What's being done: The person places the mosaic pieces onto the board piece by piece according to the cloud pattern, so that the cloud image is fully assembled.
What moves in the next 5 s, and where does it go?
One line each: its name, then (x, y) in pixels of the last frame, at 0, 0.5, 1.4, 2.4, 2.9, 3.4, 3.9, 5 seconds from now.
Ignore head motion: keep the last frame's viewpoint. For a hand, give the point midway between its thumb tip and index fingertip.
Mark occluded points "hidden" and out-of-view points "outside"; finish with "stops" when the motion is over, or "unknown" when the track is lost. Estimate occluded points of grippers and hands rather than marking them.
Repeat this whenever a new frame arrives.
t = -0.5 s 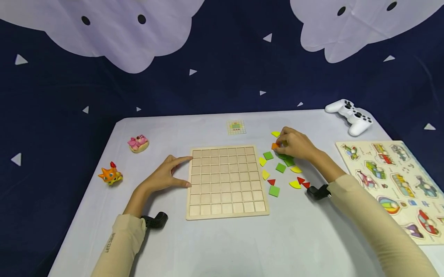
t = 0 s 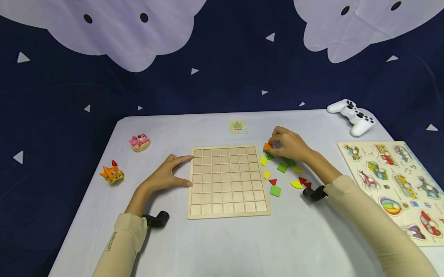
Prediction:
orange square tile: (267, 147) (249, 153) (230, 158) (225, 160) stops
yellow quarter-circle tile: (277, 134) (277, 134) (277, 134) (277, 134) (277, 134) (276, 134) (276, 136) (238, 151)
right hand: (269, 149) (251, 154) (230, 160) (229, 157) (272, 133) (281, 136) (280, 138) (242, 152)

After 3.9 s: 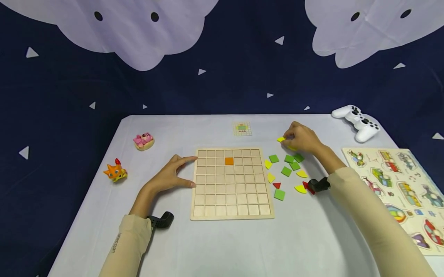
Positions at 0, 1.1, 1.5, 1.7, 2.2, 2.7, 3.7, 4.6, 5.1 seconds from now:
yellow quarter-circle tile: (281, 139) (243, 153) (232, 155) (227, 158) (220, 160) stops
right hand: (285, 141) (246, 154) (235, 157) (229, 160) (221, 161) (222, 162) (268, 159) (272, 167) (272, 164)

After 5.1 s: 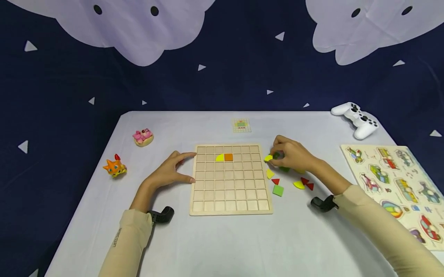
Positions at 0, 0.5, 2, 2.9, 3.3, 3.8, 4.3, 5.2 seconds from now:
yellow quarter-circle tile: (268, 158) (239, 160) (210, 167) stops
yellow quarter-circle tile: (270, 174) (270, 174) hidden hidden (270, 173) (270, 170) (260, 169) (212, 174)
right hand: (271, 161) (242, 162) (211, 168) (268, 169) (273, 176) (274, 175) (264, 173) (216, 176)

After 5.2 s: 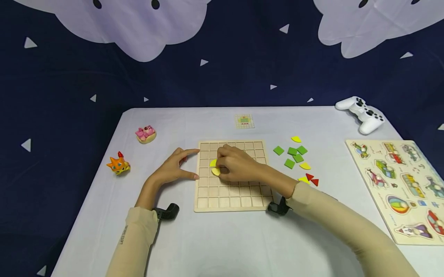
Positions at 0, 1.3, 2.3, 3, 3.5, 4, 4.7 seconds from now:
yellow quarter-circle tile: (296, 139) (296, 139) (296, 139) (297, 139) (298, 137) (288, 137) (249, 148)
right hand: (220, 173) (248, 148) (301, 140) (304, 138) (303, 139) (291, 140) (250, 151)

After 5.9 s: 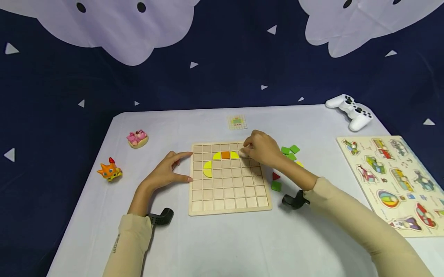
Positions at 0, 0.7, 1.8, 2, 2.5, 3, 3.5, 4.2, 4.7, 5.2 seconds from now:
yellow quarter-circle tile: (299, 163) hidden (302, 163) (302, 162) (301, 162) (296, 156) (262, 158) (243, 162) stops
right hand: (245, 150) (297, 162) (305, 164) (305, 163) (304, 164) (298, 160) (263, 162) (244, 164) (259, 158) (295, 178)

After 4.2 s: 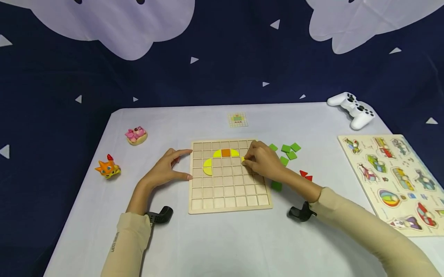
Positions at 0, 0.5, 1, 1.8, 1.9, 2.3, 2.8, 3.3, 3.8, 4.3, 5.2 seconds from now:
yellow quarter-circle tile: (298, 179) (298, 179) (295, 177) (290, 175) (289, 175) (290, 174) (290, 172) (267, 171) (250, 170) (246, 169) (246, 169)
right hand: (245, 162) (260, 157) (296, 177) (293, 175) (293, 175) (292, 177) (292, 176) (270, 175) (254, 175) (249, 174) (273, 151)

